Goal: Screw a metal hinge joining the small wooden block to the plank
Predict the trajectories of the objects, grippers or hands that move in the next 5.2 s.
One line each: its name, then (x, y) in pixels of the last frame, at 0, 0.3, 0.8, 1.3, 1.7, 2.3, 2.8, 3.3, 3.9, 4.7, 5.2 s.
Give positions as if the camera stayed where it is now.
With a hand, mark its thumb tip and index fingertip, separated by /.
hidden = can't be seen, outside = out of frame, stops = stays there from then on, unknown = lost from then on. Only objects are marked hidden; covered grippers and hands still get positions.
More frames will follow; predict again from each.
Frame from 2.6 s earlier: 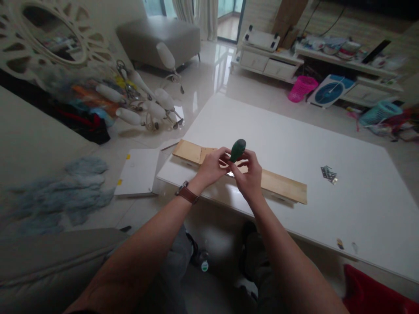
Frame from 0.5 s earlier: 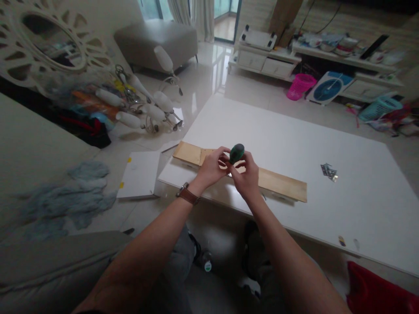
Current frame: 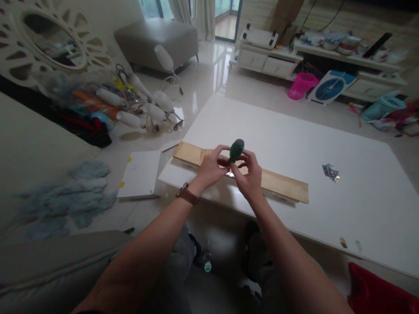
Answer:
green-handled screwdriver: (236, 152) (239, 153) (240, 155) (236, 154) (237, 155) (238, 157) (236, 155) (237, 158) stops

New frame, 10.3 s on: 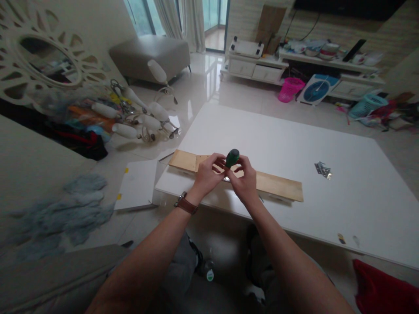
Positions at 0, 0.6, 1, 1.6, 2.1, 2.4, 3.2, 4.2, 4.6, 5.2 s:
green-handled screwdriver: (232, 159) (232, 159) (233, 160) (244, 160) (299, 174) (305, 179) (277, 186) (288, 173) (286, 187) (283, 187)
small wooden block: (202, 160) (202, 160) (202, 160) (206, 161) (209, 170) (218, 180) (234, 233) (230, 211) (227, 205) (229, 203)
left hand: (227, 171)/(227, 160) (216, 180)/(225, 180) (216, 178)/(226, 178) (213, 178)/(216, 168) (211, 178)/(213, 173) (214, 190)/(218, 184) (238, 208)/(232, 193) (232, 193)/(218, 181) (223, 197)/(215, 188) (224, 197)/(218, 178)
right hand: (227, 168)/(231, 159) (227, 166)/(231, 159) (227, 165)/(232, 161) (236, 164)/(241, 159) (289, 177)/(294, 175) (300, 184)/(298, 177) (271, 190)/(272, 187) (280, 181)/(287, 178) (280, 194)/(283, 192) (277, 193)/(281, 191)

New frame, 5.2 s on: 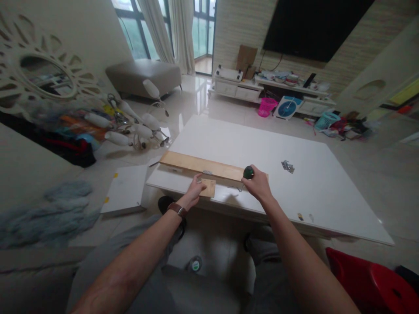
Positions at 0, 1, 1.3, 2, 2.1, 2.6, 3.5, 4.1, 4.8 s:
green-handled screwdriver: (248, 174) (245, 174) (246, 171) (246, 168) (246, 167) (235, 163) (235, 165) (240, 163) (250, 162)
left hand: (206, 188)/(202, 175) (206, 185)/(203, 175) (205, 185)/(203, 175) (205, 185)/(199, 175) (204, 184)/(198, 175) (206, 184)/(206, 178) (212, 182)/(212, 181) (212, 184)/(214, 184) (205, 188)/(202, 175)
right hand: (245, 179)/(247, 177) (243, 178)/(245, 176) (244, 176)/(245, 174) (241, 171)/(244, 169) (240, 169)/(243, 167) (227, 164)/(234, 162) (228, 164)/(234, 163) (231, 162)/(240, 163) (241, 157)/(249, 160)

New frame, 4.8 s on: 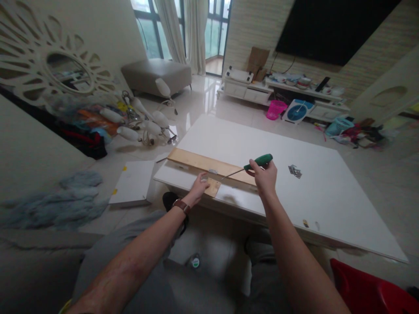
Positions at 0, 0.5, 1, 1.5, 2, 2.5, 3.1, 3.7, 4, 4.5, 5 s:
green-handled screwdriver: (257, 163) (259, 163) (243, 161) (236, 160) (235, 161) (233, 160) (234, 160) (233, 160) (231, 160) (227, 155) (224, 154)
left hand: (210, 187)/(208, 174) (211, 181)/(207, 174) (210, 178)/(205, 174) stops
right hand: (249, 158)/(257, 161) (250, 158)/(258, 162) (236, 159)/(246, 157) (228, 161)/(237, 155) (227, 163)/(235, 156) (226, 162)/(233, 155) (226, 162)/(234, 155) (226, 162)/(233, 155) (224, 162)/(231, 155) (221, 159)/(226, 150) (219, 158)/(224, 150)

